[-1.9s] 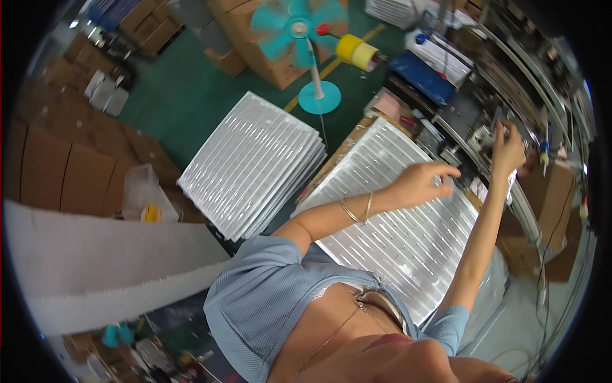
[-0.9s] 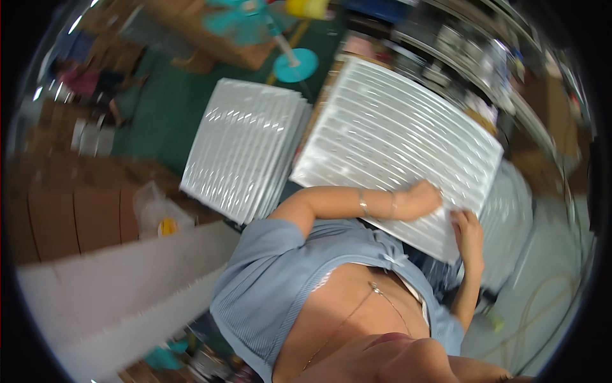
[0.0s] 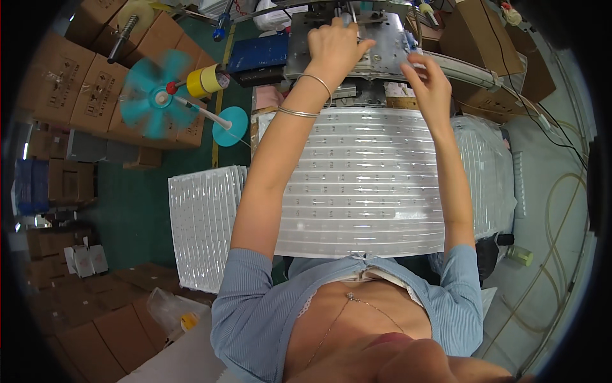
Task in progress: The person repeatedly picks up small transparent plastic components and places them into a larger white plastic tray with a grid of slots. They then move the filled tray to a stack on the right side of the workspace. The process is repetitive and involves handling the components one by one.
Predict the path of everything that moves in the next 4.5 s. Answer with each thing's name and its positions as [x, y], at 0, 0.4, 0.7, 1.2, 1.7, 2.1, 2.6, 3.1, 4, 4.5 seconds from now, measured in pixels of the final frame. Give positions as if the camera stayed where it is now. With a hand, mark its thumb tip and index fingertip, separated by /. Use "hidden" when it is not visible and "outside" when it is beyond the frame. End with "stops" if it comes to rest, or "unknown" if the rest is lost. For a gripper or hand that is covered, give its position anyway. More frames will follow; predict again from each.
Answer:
small clear plastic tube: [338, 21] [356, 124] [396, 184] [410, 212] [407, 191] hidden hidden hidden hidden hidden
small clear plastic tube: [410, 46] [354, 21] [358, 19] hidden hidden hidden [349, 51] [356, 127] [449, 209] hidden
small clear plastic tube: hidden hidden hidden [443, 196] [452, 176] [429, 111] [365, 26] [368, 23] hidden hidden
left hand: [363, 42]/[352, 26] [359, 130]/[361, 114] [395, 191]/[401, 177] [400, 219]/[403, 218] [397, 201]/[405, 186] [324, 110]/[316, 91] [357, 59]/[348, 44] [354, 144]/[340, 121] [442, 219]/[446, 214] [386, 183]/[388, 161]
right hand: [403, 67]/[407, 58] [353, 26]/[358, 22] [355, 24]/[361, 15] [449, 199]/[447, 188] [452, 181]/[454, 174] [434, 116]/[431, 107] [363, 35]/[370, 28] [384, 47]/[396, 31] [485, 188]/[488, 180] [446, 168]/[448, 158]

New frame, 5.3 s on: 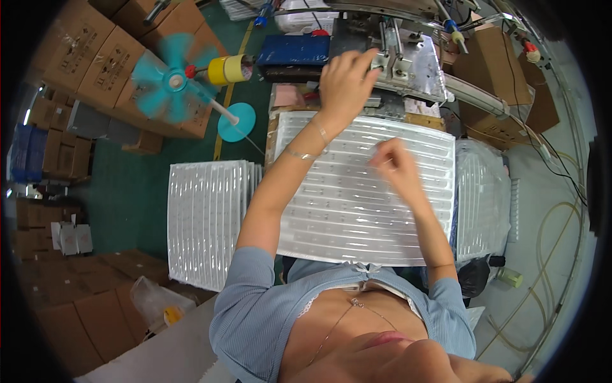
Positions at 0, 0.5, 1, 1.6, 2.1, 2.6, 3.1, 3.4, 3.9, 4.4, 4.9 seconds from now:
small clear plastic tube: [376, 60] [305, 85] [283, 223] [284, 217] [304, 157] hidden hidden hidden hidden hidden hidden
small clear plastic tube: [376, 156] [387, 42] hidden hidden hidden [375, 25] [275, 148] [286, 221] [300, 220] hidden hidden
small clear plastic tube: hidden hidden hidden [334, 213] [391, 120] [425, 59] [402, 43] hidden hidden hidden [379, 36]
small clear plastic tube: hidden hidden hidden hidden hidden hidden hidden [360, 201] [345, 196] [440, 144] [404, 51]
left hand: [374, 71]/[371, 53] [309, 85]/[307, 81] [291, 226]/[286, 221] [300, 220]/[296, 215] [309, 157]/[310, 149] [392, 50]/[385, 36] [289, 160]/[279, 142] [288, 228]/[287, 217] [302, 226]/[311, 216] [308, 189]/[318, 173] [380, 51]/[379, 35]
right hand: [371, 163]/[375, 156] [386, 45]/[394, 40] [416, 69]/[428, 58] [335, 219]/[336, 202] [400, 132]/[399, 125] [418, 72]/[424, 64] [405, 56]/[414, 46] [363, 204]/[362, 194] [350, 205]/[353, 197] [444, 145]/[438, 139] [404, 63]/[408, 56]

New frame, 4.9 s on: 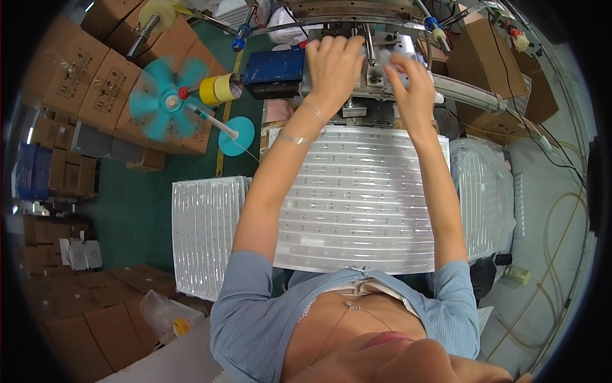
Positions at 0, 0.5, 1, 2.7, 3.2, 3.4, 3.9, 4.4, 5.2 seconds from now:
small clear plastic tube: [360, 44] [259, 172] [244, 201] hidden hidden hidden hidden hidden hidden
small clear plastic tube: [386, 57] [386, 50] hidden [309, 126] [319, 236] [311, 236] hidden hidden hidden
small clear plastic tube: hidden hidden [337, 235] [376, 47] hidden hidden hidden [357, 35] [304, 195]
small clear plastic tube: hidden hidden hidden hidden [352, 239] [365, 218] [410, 170] [411, 88] hidden
left hand: [363, 59]/[360, 43] [269, 173]/[262, 164] [245, 199]/[247, 188] [306, 131]/[302, 114] [317, 241]/[319, 228] [311, 245]/[312, 231] [326, 243]/[337, 226] [370, 58]/[366, 42] [308, 197]/[311, 186]
right hand: [388, 69]/[392, 62] [388, 58]/[397, 44] [339, 243]/[337, 233] [374, 54]/[382, 44] [356, 246]/[354, 237] [366, 226]/[370, 216] [414, 174]/[415, 166] [407, 98]/[413, 90] [396, 185]/[402, 170]

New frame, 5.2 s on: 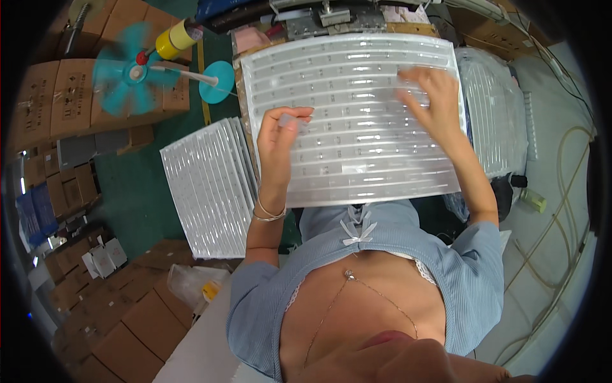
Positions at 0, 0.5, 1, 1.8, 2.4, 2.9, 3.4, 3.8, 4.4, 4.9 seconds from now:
small clear plastic tube: [290, 121] [294, 118] [304, 71] hidden hidden hidden hidden hidden hidden hidden
small clear plastic tube: hidden hidden hidden [351, 31] [353, 42] [357, 159] [364, 154] hidden hidden hidden
small clear plastic tube: hidden [393, 125] [420, 54] outside hidden hidden hidden outside [312, 38] [351, 144]
small clear plastic tube: hidden hidden hidden hidden hidden [396, 152] [446, 88] [421, 18] outside hidden
left hand: [296, 121]/[296, 108] [300, 122]/[305, 108] [309, 74]/[307, 57] outside [360, 51]/[352, 40] [363, 171]/[357, 162] [373, 171]/[381, 156] outside [317, 46]/[311, 28] [352, 148]/[359, 142]
right hand: [399, 92]/[403, 73] [396, 132]/[398, 120] [424, 60]/[423, 55] outside [426, 107]/[427, 91] [403, 158]/[399, 145] [452, 96]/[448, 87] [432, 34]/[431, 21] outside [417, 160]/[415, 147]

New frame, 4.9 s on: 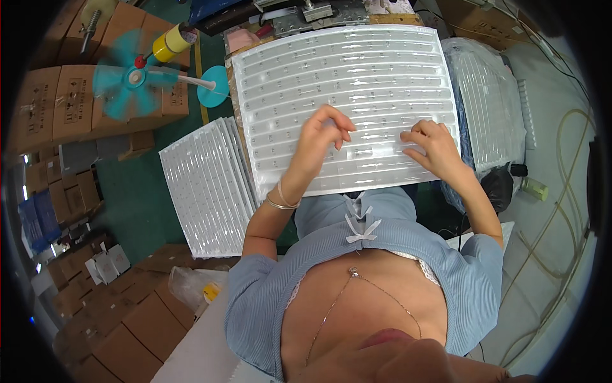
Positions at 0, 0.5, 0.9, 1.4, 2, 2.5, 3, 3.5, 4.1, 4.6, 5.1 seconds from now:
small clear plastic tube: [339, 131] [361, 138] hidden hidden hidden hidden hidden hidden hidden hidden hidden
small clear plastic tube: hidden hidden hidden outside [320, 61] [344, 96] [383, 145] [388, 134] hidden hidden hidden
small clear plastic tube: [404, 144] [430, 88] [401, 79] [416, 25] outside hidden hidden hidden outside [315, 71] [405, 143]
small clear plastic tube: hidden hidden hidden hidden hidden hidden [420, 143] [437, 58] outside hidden hidden
left hand: [341, 135]/[347, 128] [351, 146]/[363, 134] [299, 84]/[309, 67] outside [327, 66]/[322, 51] [340, 92]/[341, 77] [378, 156]/[385, 146] [398, 153]/[407, 136] outside [300, 52]/[319, 57] [394, 149]/[407, 136]
right hand: [410, 148]/[407, 135] [434, 94]/[434, 86] [411, 90]/[405, 74] [416, 33]/[416, 21] outside outside [424, 149]/[423, 138] [447, 63]/[443, 56] outside outside [433, 149]/[430, 133]

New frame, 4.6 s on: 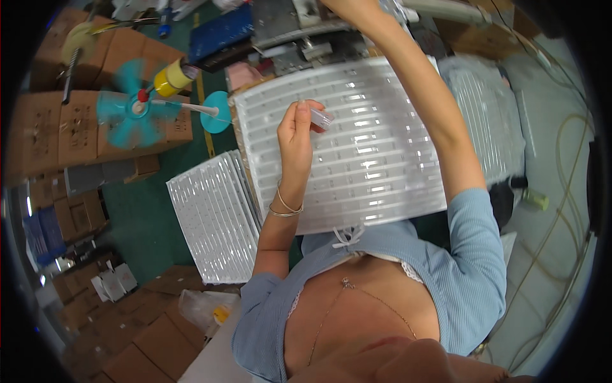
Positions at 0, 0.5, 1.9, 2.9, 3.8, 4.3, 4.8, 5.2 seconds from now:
small clear plastic tube: [319, 119] [406, 183] hidden hidden hidden hidden hidden hidden
small clear plastic tube: hidden hidden outside [423, 178] hidden hidden hidden hidden
small clear plastic tube: hidden [429, 176] outside hidden outside [328, 64] [443, 177] [455, 176]
small clear plastic tube: hidden hidden hidden [444, 173] [394, 21] outside hidden hidden
left hand: [305, 100]/[324, 103] [395, 188]/[408, 176] outside [414, 189]/[417, 183] [304, 6]/outside [334, 68]/[325, 50] [433, 185]/[438, 182] [444, 188]/[454, 178]
right hand: outside [433, 183]/[431, 168] outside [450, 182]/[444, 175] [398, 33]/[399, 18] outside [502, 97]/[502, 85] [499, 139]/[499, 128]

